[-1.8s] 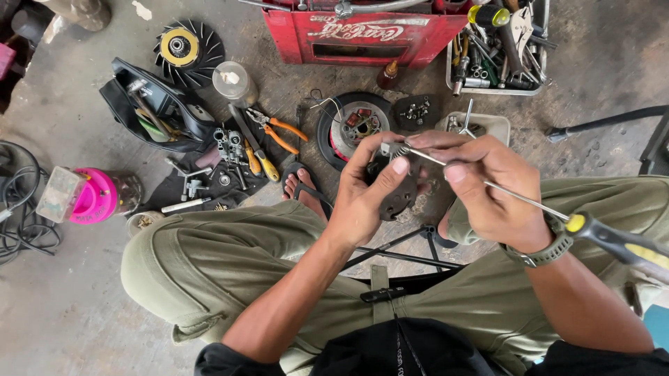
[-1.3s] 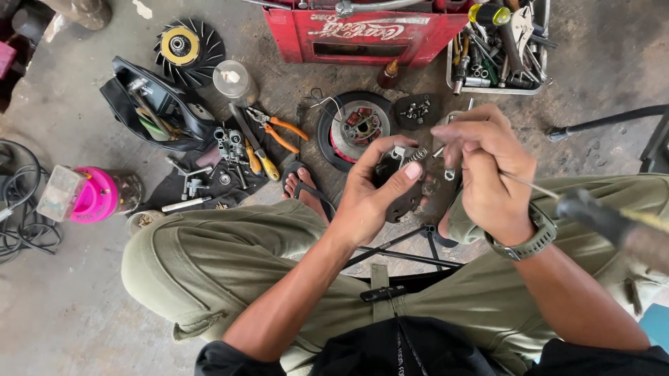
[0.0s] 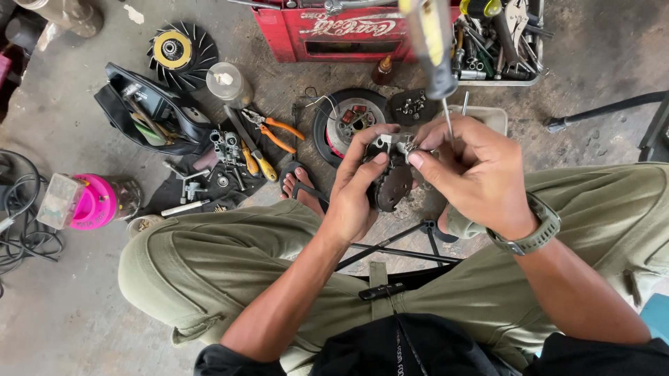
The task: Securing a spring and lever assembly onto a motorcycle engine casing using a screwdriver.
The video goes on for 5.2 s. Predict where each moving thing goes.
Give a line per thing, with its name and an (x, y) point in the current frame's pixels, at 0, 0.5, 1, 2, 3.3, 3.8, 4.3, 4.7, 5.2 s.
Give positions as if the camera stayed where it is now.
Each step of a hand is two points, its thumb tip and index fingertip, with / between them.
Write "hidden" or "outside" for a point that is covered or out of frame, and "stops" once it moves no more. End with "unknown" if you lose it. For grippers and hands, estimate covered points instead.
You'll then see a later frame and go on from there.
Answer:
yellow and black screwdriver: (441, 86) (386, 130) (376, 139) (373, 159) (398, 133) (412, 117) (389, 117) (402, 93) (408, 84)
left hand: (385, 157)/(394, 132) (390, 162)/(388, 145) (392, 165)/(394, 132) (385, 160)/(390, 131) (403, 169)/(398, 137) (404, 173)/(396, 130) (409, 177)/(389, 130) (403, 172)/(396, 130) (398, 165)/(395, 125)
right hand: (415, 157)/(429, 148) (408, 160)/(422, 153) (403, 160)/(418, 151) (413, 171)/(417, 167) (416, 168)/(430, 154) (422, 170)/(433, 151) (409, 165)/(425, 156) (420, 155)/(427, 137) (420, 148)/(426, 131)

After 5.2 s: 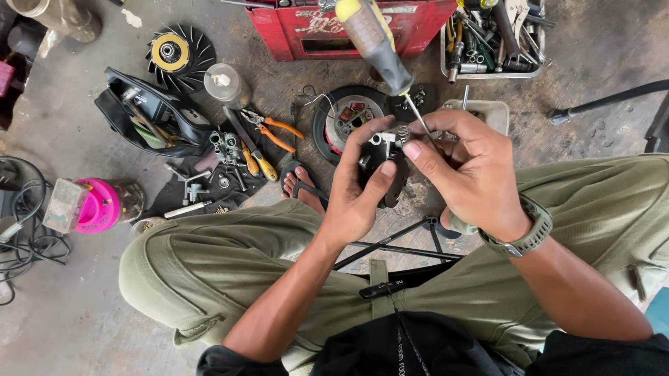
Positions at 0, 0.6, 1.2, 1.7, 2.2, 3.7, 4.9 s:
yellow and black screwdriver: (398, 80) (400, 76) (401, 99) (391, 111) (379, 126) (634, 57) (574, 178)
round metal lever assembly: (382, 163) (383, 161) (381, 161) (383, 163) (388, 179) stops
small metal coil spring: (403, 136) (409, 136) (405, 142) (405, 147) (400, 146) (403, 145) (390, 140)
left hand: (390, 163)/(387, 122) (406, 172)/(392, 127) (406, 172)/(391, 123) (405, 178)/(389, 122) (393, 160)/(391, 144) (393, 156)/(399, 137) (383, 153)/(393, 133)
right hand: (412, 145)/(418, 128) (413, 147)/(423, 122) (410, 148)/(423, 126) (417, 148)/(427, 133) (410, 152)/(413, 136) (505, 114)/(522, 115) (433, 148)/(429, 145)

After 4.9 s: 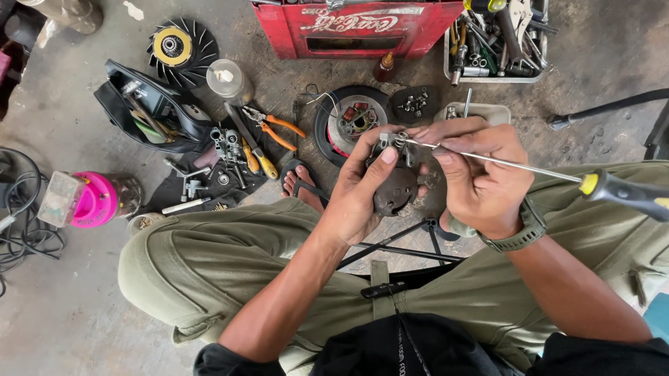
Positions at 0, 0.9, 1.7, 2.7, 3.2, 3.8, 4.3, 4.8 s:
yellow and black screwdriver: (587, 184) (556, 195) (596, 285) (513, 296) (512, 296) (511, 291) (524, 293) (526, 298)
round metal lever assembly: (395, 181) (392, 189) (415, 249) (400, 282) (399, 283) (401, 288) stops
small metal coil spring: (399, 141) (386, 163) hidden hidden hidden hidden hidden hidden
left hand: (392, 154)/(402, 134) (376, 141)/(401, 146) (405, 200)/(418, 210) (391, 244)/(400, 247) (387, 252)/(394, 254) (389, 254)/(390, 258) (387, 258)/(390, 256) (384, 258)/(391, 253)
right hand: (445, 150)/(440, 147) (424, 166)/(425, 156) (449, 231)/(453, 237) (414, 267)/(423, 271) (407, 268)/(421, 274) (413, 265)/(422, 269) (426, 269)/(431, 271) (419, 269)/(424, 270)

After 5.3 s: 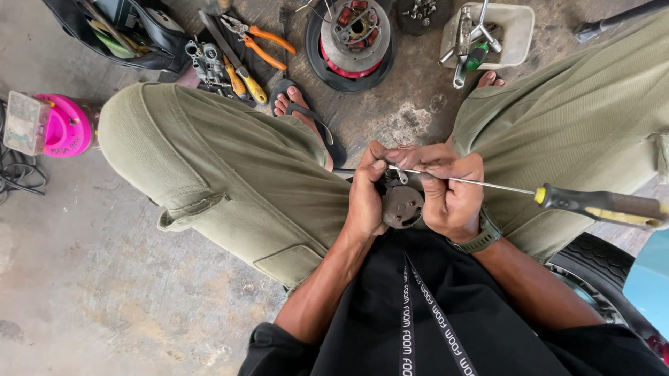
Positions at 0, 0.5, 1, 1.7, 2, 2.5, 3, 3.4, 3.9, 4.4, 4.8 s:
yellow and black screwdriver: (541, 195) (543, 187) (540, 193) (526, 223) (529, 214) (535, 226) (542, 213) (546, 203) (543, 197) (538, 195) (536, 192)
round metal lever assembly: (401, 200) (403, 201) (403, 204) (398, 206) (399, 207) (402, 210) (404, 214) stops
left hand: (382, 165)/(390, 162) (386, 167)/(393, 166) (389, 169)/(394, 169) (383, 169)/(391, 166) (386, 172)/(391, 170) (390, 176)/(398, 175) (388, 178)/(391, 176) (388, 177)/(389, 175) (388, 175)/(394, 174) (394, 181)/(397, 174) (393, 184)/(397, 177)
right hand: (416, 164)/(424, 167) (417, 163)/(426, 166) (417, 168)/(421, 172) (412, 182)/(423, 184) (410, 177)/(413, 181) (418, 186)/(426, 195) (421, 184)/(428, 192) (421, 182)/(418, 189) (419, 178)/(416, 183) (416, 179)/(422, 185) (418, 178)/(426, 185)

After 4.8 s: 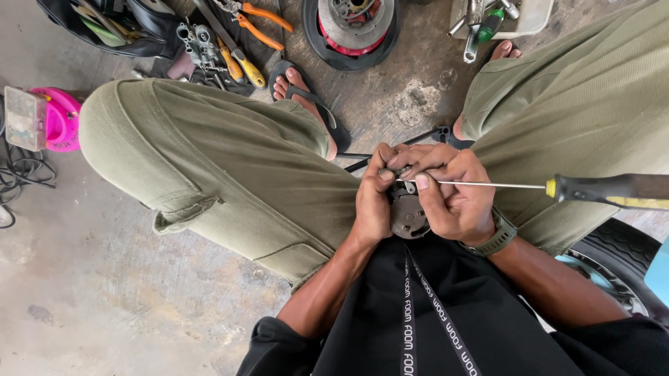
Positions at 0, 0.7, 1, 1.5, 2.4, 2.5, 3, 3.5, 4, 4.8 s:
yellow and black screwdriver: (552, 188) (572, 180) (571, 182) (559, 189) (557, 182) (557, 183) (552, 173) (566, 179) (561, 165) (563, 99)
round metal lever assembly: (408, 209) (410, 210) (410, 214) (406, 217) (408, 218) (409, 218) (410, 219) (412, 216) (410, 214) (409, 182)
left hand: (396, 176)/(400, 168) (392, 179)/(398, 169) (393, 181)/(402, 171) (396, 189)/(408, 176) (398, 190)/(406, 177) (396, 188)/(404, 175) (400, 189)/(404, 177) (392, 183)/(398, 174) (396, 182)/(402, 172) (391, 143)/(401, 135)
right hand: (421, 172)/(430, 179) (441, 171)/(449, 172) (433, 173)/(443, 174) (423, 181)/(434, 181) (423, 183)/(440, 186) (423, 182)/(440, 186) (421, 184)/(438, 188) (431, 178)/(442, 183) (431, 173)/(443, 176) (425, 130)/(435, 137)

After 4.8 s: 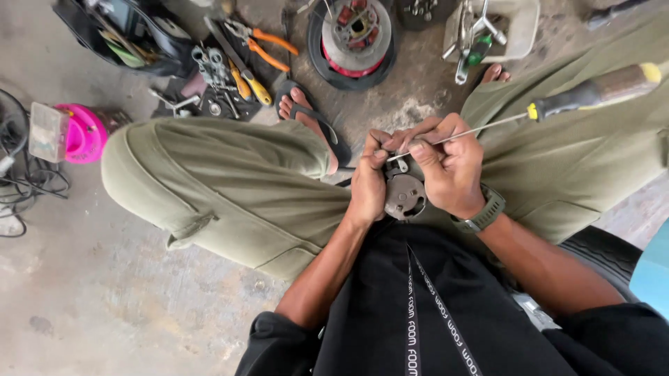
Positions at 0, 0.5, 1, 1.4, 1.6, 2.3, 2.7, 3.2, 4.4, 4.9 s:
yellow and black screwdriver: (533, 112) (572, 91) (553, 121) (552, 108) (553, 95) (569, 102) (546, 96) (543, 92) (565, 76) outside
round metal lever assembly: (403, 189) (406, 175) (403, 178) (407, 185) (412, 186) (418, 197) (413, 194) (416, 192) (410, 133) outside
left hand: (387, 153)/(396, 146) (394, 137)/(402, 127) (381, 143)/(391, 131) (385, 152)/(389, 138) (392, 155)/(392, 141) (413, 180)/(401, 161) (401, 170)/(394, 158) (400, 164)/(397, 156) (380, 103)/(385, 101) outside
right hand: (416, 139)/(425, 146) (432, 122)/(440, 128) (412, 131)/(425, 135) (413, 133)/(425, 141) (419, 131)/(429, 139) (434, 156)/(441, 160) (422, 144)/(433, 152) (416, 139)/(432, 152) (432, 78)/(438, 98) outside

